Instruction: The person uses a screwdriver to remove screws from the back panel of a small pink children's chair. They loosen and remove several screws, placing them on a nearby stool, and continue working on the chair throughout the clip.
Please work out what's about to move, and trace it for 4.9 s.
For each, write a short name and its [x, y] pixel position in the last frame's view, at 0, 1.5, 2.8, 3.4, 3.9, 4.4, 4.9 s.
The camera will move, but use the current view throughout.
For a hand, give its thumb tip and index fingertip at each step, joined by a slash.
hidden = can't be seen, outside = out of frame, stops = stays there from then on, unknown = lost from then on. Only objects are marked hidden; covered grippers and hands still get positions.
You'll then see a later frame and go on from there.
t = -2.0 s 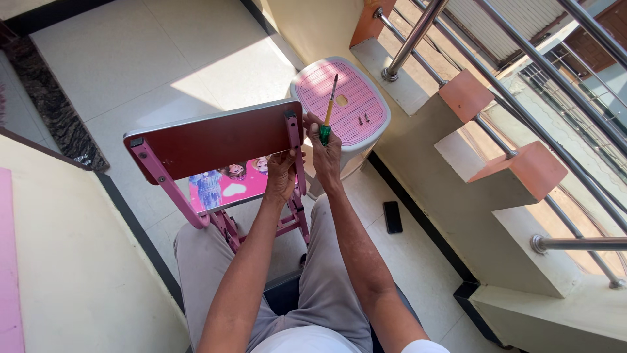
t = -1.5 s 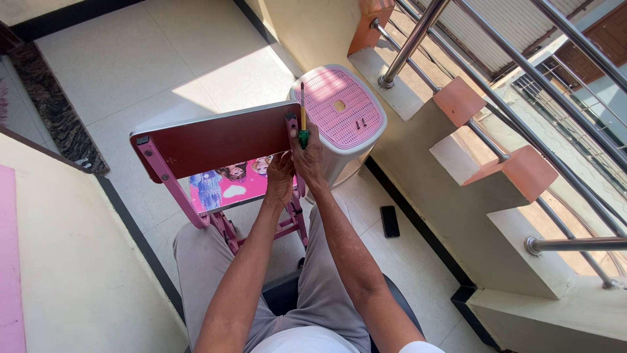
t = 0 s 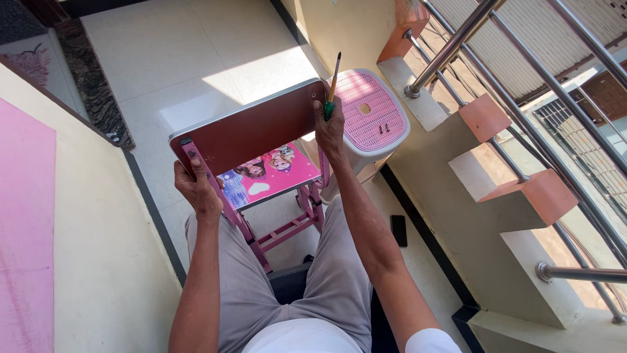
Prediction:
green-handled screwdriver: [332, 90] [326, 136] [249, 211] [245, 213] [248, 213] [245, 211] [242, 208]
small pink children's chair: [263, 162] [266, 176] stops
left hand: [196, 159]/[198, 165] [218, 179]/[215, 170] [225, 179]/[216, 169] stops
right hand: [314, 102]/[324, 86] [307, 152]/[311, 150] [256, 231]/[261, 212] [253, 233]/[256, 210] [255, 233]/[260, 214] [252, 229]/[256, 212] [248, 221]/[256, 220]

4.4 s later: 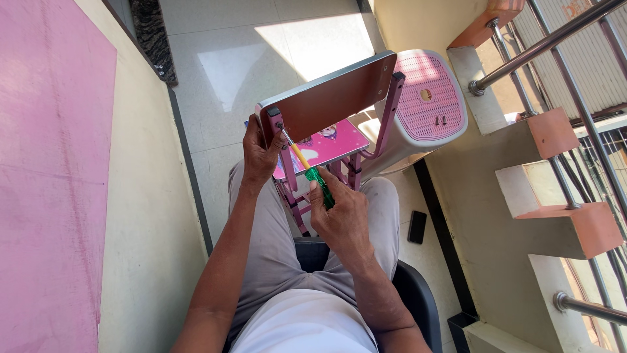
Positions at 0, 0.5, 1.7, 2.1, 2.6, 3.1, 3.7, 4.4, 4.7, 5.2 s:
green-handled screwdriver: [307, 167] [305, 163] [300, 159] [302, 158] [307, 159] [305, 153] [302, 155] stops
right hand: [311, 185]/[316, 170] [310, 177]/[314, 178] [306, 187]/[312, 174] [311, 187]/[313, 170] [317, 185]/[329, 161] [316, 178]/[319, 160] [306, 183]/[320, 158] [309, 185]/[318, 167] [312, 181]/[320, 170] [310, 185]/[312, 171]

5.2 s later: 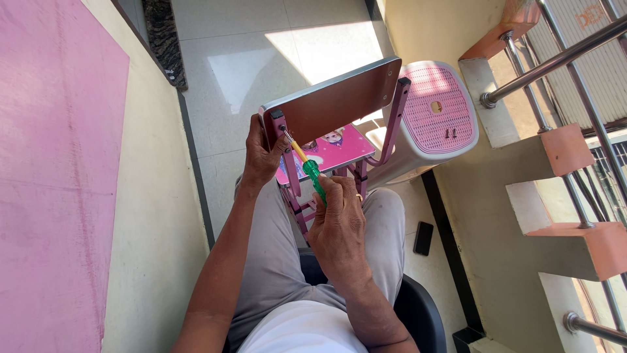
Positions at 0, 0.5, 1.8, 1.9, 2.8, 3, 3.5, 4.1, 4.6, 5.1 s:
right hand: [317, 194]/[319, 180] [313, 190]/[323, 180] [311, 190]/[317, 178] [311, 191]/[318, 178] [308, 198]/[329, 172] [307, 201]/[323, 179] [324, 206]/[322, 177] [313, 195]/[321, 184] [316, 200]/[315, 186] [317, 200]/[324, 188]

